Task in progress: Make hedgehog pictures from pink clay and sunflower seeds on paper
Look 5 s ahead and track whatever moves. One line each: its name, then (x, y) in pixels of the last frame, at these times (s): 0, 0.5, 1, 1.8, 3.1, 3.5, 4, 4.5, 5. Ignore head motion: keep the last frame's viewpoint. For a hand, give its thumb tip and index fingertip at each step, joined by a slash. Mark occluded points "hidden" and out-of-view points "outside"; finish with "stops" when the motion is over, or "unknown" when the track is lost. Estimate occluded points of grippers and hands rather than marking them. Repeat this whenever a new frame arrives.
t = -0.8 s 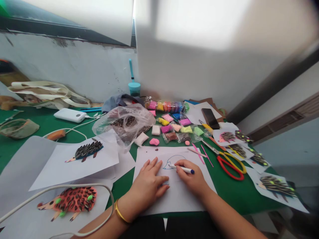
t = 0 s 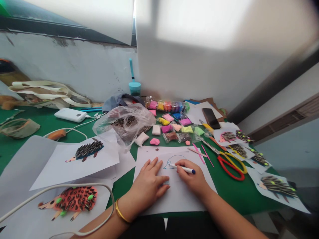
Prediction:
white marker with blue end: (183, 169) (184, 170) (183, 170) (177, 172) (177, 172) (177, 172) (188, 169) (193, 172) (191, 172)
right hand: (179, 167)/(176, 167) (179, 168)/(176, 169) (179, 169)/(176, 169) (175, 173)/(171, 170) (175, 173)/(170, 170) (175, 173)/(170, 170) (185, 168)/(181, 166) (189, 169)/(187, 171) (187, 169)/(185, 172)

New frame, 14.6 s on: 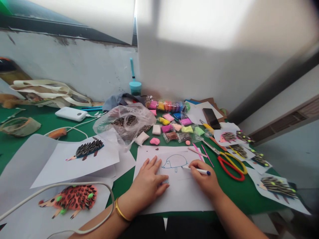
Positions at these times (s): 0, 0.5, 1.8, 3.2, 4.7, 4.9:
white marker with blue end: (196, 170) (196, 172) (198, 172) (198, 169) (191, 177) (187, 176)
left hand: (166, 186)/(168, 179) (166, 186)/(168, 179) (166, 186)/(168, 179) (166, 186)/(168, 179) (167, 179)/(167, 173) (169, 182)/(167, 175)
right hand: (192, 167)/(190, 170) (193, 168)/(191, 172) (194, 168)/(193, 173) (194, 165)/(192, 169) (190, 173)/(187, 176) (184, 174)/(183, 177)

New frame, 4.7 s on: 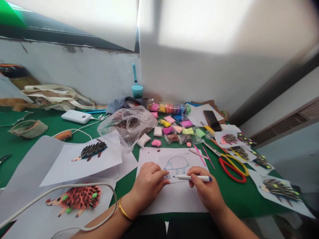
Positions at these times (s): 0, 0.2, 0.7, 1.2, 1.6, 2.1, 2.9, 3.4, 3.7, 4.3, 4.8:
white marker with blue end: (193, 178) (189, 177) (187, 183) (187, 185) (187, 151) (182, 147) (182, 147) (182, 147) (182, 147) (183, 148) (183, 161)
clear marker cap: (167, 177) (168, 177) (170, 184) (170, 185) (175, 150) (172, 146) (172, 146) (172, 146) (172, 146) (173, 146) (170, 160)
small pink clay ball: (189, 144) (189, 144) (189, 144) (189, 144) (189, 144) (188, 144) (187, 144) (189, 153) (191, 152) (186, 149) (179, 147)
left hand: (169, 179)/(169, 174) (171, 182)/(169, 176) (172, 188)/(165, 188) (174, 192)/(166, 190) (168, 182)/(170, 177) (172, 191)/(170, 191) (165, 174)/(166, 165) (164, 183)/(163, 156) (162, 183)/(162, 158) (165, 180)/(163, 157) (168, 167)/(169, 159)
right hand: (191, 174)/(189, 177) (186, 174)/(185, 178) (186, 174)/(183, 184) (186, 176)/(184, 185) (191, 154)/(188, 150) (190, 143)/(188, 144) (186, 142)/(187, 144) (190, 150)/(189, 152) (191, 150)/(190, 150) (184, 147)/(183, 148) (185, 161)/(182, 162)

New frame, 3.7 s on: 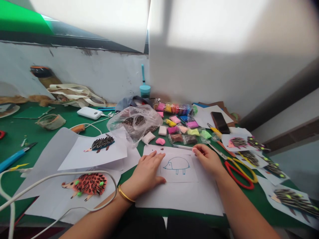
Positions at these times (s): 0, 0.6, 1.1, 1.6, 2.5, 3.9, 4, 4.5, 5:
white marker with blue end: (186, 147) (186, 148) (184, 159) (203, 192) (220, 161) (181, 165) stops
clear marker cap: (175, 145) (176, 146) (171, 158) (182, 192) (159, 163) hidden hidden hidden hidden
small pink clay ball: (194, 151) (188, 148) (180, 144) stops
left hand: (163, 179)/(165, 155) (166, 177)/(166, 155) (170, 164)/(171, 157) (183, 199)/(175, 198) (161, 163)/(155, 174) (167, 182)/(170, 177) unknown
right hand: (194, 150)/(193, 150) (187, 147)/(187, 148) (187, 160)/(184, 160) (192, 183)/(192, 192) (209, 153)/(210, 161) (179, 166)/(177, 165) stops

